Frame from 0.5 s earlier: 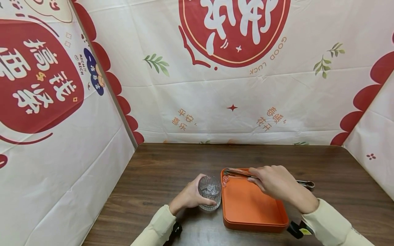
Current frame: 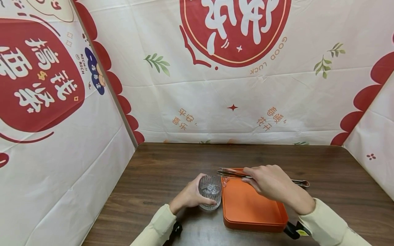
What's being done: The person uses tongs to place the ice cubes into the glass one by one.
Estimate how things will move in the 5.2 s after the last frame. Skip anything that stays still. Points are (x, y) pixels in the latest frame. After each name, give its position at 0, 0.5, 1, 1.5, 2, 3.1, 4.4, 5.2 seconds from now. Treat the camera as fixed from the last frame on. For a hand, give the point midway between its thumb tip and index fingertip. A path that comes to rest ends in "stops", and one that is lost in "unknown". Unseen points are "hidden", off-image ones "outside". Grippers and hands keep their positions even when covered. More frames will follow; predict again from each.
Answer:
metal tongs: (263, 178) (257, 179) (252, 180) (254, 180) (264, 181) (270, 183) (261, 184) (258, 184)
clear ice cube: (221, 172) (214, 174) (211, 175) hidden hidden hidden hidden hidden
right hand: (252, 181) (246, 182) (242, 184) (243, 183) (250, 180) (257, 185) (253, 189) (253, 192)

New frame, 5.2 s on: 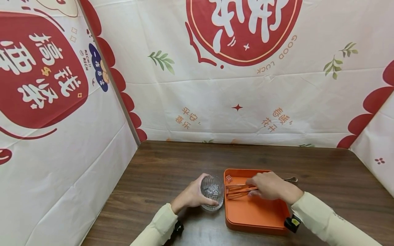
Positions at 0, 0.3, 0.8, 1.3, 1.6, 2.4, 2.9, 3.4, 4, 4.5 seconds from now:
metal tongs: (262, 187) (262, 187) (263, 189) (264, 190) (264, 190) (266, 188) (271, 185) (275, 181) (273, 180) (265, 180)
clear ice cube: (228, 191) (229, 191) (229, 191) (229, 191) (229, 191) (229, 188) (232, 182) (234, 177) (229, 177) (221, 177)
right hand: (256, 194) (257, 195) (256, 196) (257, 196) (257, 196) (259, 194) (262, 190) (266, 185) (263, 184) (256, 183)

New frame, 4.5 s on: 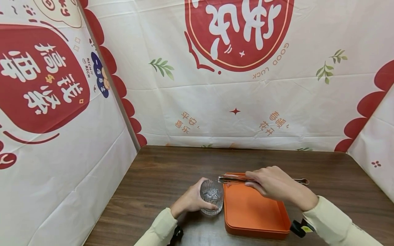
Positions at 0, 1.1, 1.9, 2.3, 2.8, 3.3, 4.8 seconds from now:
metal tongs: (263, 180) (255, 180) (254, 180) (259, 182) (266, 182) (266, 184) (260, 185)
right hand: (256, 184) (248, 185) (247, 185) (249, 185) (254, 183) (254, 186) (253, 191)

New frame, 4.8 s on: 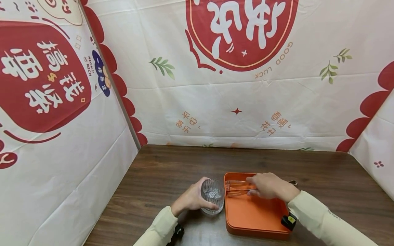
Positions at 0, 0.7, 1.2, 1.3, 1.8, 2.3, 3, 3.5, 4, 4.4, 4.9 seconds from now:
metal tongs: (262, 186) (263, 190) (264, 195) (264, 196) (263, 196) (264, 196) (265, 196) (270, 192) (275, 187) (274, 185) (268, 180)
clear ice cube: (228, 186) (229, 193) (228, 196) (228, 196) (228, 196) (228, 196) (228, 196) (231, 189) (233, 184) (232, 181) (225, 178)
right hand: (255, 191) (257, 198) (257, 202) (256, 203) (256, 202) (256, 202) (257, 202) (262, 197) (266, 193) (265, 190) (260, 185)

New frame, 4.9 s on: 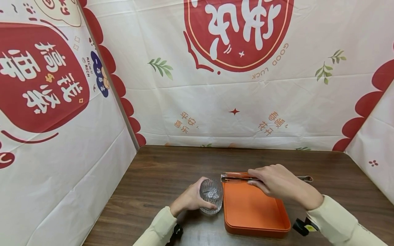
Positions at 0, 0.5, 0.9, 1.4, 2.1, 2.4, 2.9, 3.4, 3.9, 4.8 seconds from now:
metal tongs: (267, 178) (257, 178) (253, 178) (253, 179) (267, 183) (274, 186) (284, 187) (299, 187) (317, 192) (322, 195)
clear ice cube: (223, 177) (215, 178) (212, 179) (212, 190) hidden hidden hidden hidden hidden hidden
right hand: (259, 183) (250, 183) (246, 184) (245, 185) (258, 186) (260, 186) (269, 189) (282, 189) (301, 192) (314, 195)

